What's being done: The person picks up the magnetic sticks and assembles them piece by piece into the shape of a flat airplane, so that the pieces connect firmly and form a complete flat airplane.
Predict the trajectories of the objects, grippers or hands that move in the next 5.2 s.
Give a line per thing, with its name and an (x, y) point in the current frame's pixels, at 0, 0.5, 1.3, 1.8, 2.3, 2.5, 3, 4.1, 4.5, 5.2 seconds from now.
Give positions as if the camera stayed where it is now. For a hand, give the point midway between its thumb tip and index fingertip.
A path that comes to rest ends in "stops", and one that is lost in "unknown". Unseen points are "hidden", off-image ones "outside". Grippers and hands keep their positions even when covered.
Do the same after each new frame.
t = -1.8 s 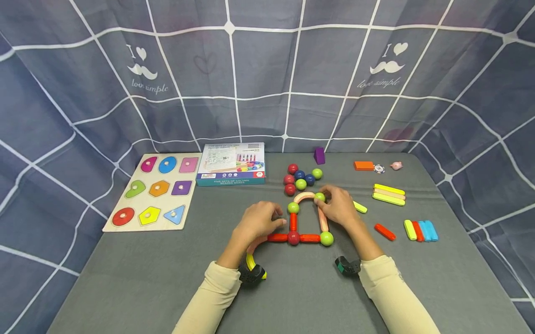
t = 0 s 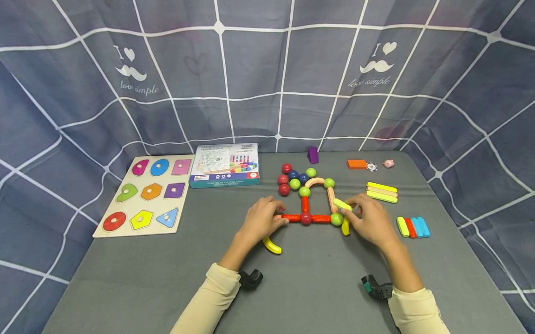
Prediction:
short lime stick: (343, 205) (301, 245) (294, 246) (294, 250) stops
red magnetic ball: (284, 189) (284, 189) (284, 189) (284, 189) (284, 189) (284, 189) (282, 190) (310, 246) (308, 249) (307, 253)
left hand: (285, 219) (275, 255) (277, 254) (278, 254) (283, 256) (284, 256) (283, 257) (283, 254) (286, 255) (296, 256)
right hand: (343, 211) (302, 249) (291, 252) (295, 255) (292, 239) (292, 211) (281, 193) (306, 251) (302, 254) (379, 229)

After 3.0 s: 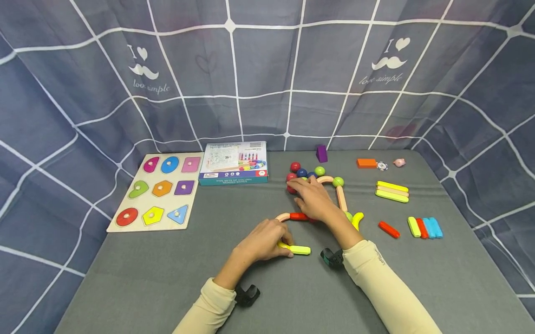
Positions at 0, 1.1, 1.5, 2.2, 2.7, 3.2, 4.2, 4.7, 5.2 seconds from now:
red magnetic ball: (291, 188) (319, 245) (317, 248) stops
short red stick: (389, 229) (389, 229) (389, 229) (390, 228) (358, 239) (337, 250) (333, 252) stops
short lime stick: (414, 226) (414, 226) (414, 226) (414, 226) (414, 226) (414, 226) (414, 226) (414, 224) (378, 229)
left hand: (292, 255) (292, 252) (295, 254) (304, 255) stops
right hand: (290, 192) (315, 250) (311, 253) (389, 229) (354, 245) (332, 255) (408, 222) (414, 228) (378, 232)

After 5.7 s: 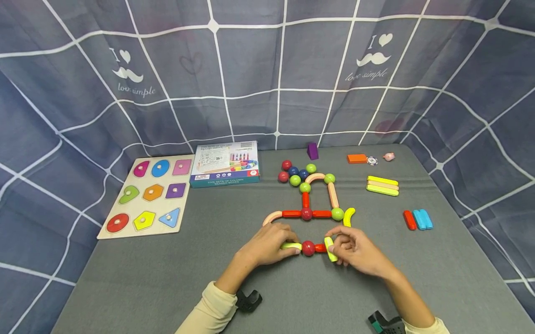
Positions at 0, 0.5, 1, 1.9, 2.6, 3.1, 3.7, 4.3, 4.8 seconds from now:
short lime stick: (330, 249) (313, 266) (309, 267) stops
green magnetic ball: (295, 180) (295, 180) (295, 180) (295, 180) (295, 180) (293, 180) (293, 190) (323, 222) (341, 246)
left hand: (298, 251) (299, 251) (301, 252) (311, 252) stops
right hand: (328, 246) (316, 266) (311, 270) (355, 219) (332, 200) (291, 184) (292, 190) (321, 227) (341, 252)

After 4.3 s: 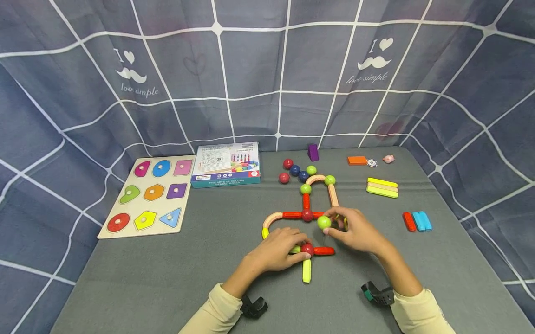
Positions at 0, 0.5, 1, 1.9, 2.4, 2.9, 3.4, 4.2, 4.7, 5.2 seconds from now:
green magnetic ball: (324, 223) (342, 246) stops
short red stick: (410, 222) (410, 222) (410, 222) (410, 222) (406, 220) (403, 218) (371, 248) (371, 252) (390, 221) (392, 230)
right hand: (322, 228) (342, 252) (324, 265) (311, 281) (401, 211) (404, 222) (368, 251) (367, 254) (388, 223) (388, 198)

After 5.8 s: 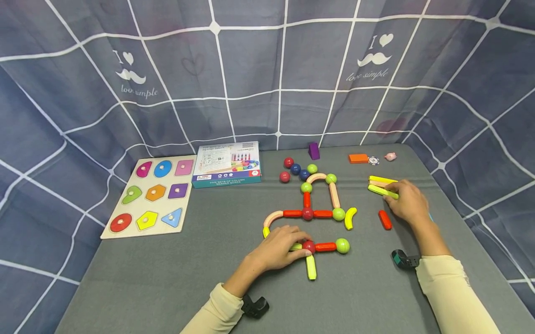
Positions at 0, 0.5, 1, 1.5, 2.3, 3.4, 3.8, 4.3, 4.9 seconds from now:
long lime stick: (383, 191) (373, 210) (361, 256) (357, 274) (346, 268) stops
green magnetic ball: (313, 169) (313, 169) (313, 169) (313, 169) (313, 169) (312, 170) (316, 167) (330, 224) (315, 284)
right hand: (388, 194) (375, 215) (356, 250) (356, 265) (354, 257) (309, 169) (313, 166) (325, 228) (311, 294)

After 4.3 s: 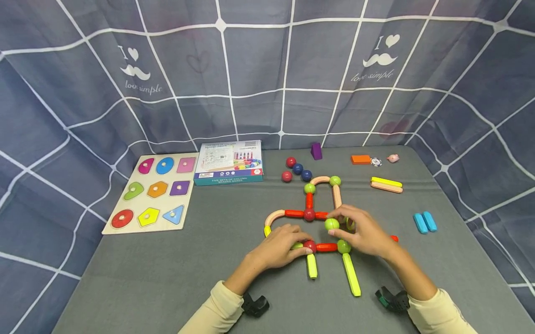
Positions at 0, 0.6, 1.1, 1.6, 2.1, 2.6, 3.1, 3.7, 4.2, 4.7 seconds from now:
green magnetic ball: (332, 225) (317, 285) (316, 289) (314, 287) stops
yellow curved stick: (351, 218) (351, 218) (351, 218) (351, 218) (350, 219) (357, 225) (357, 236) (347, 256) (331, 298) (317, 302)
right hand: (327, 228) (313, 295) (312, 300) (311, 287) (354, 214) (361, 228) (354, 240) (342, 262) (329, 309) (317, 310)

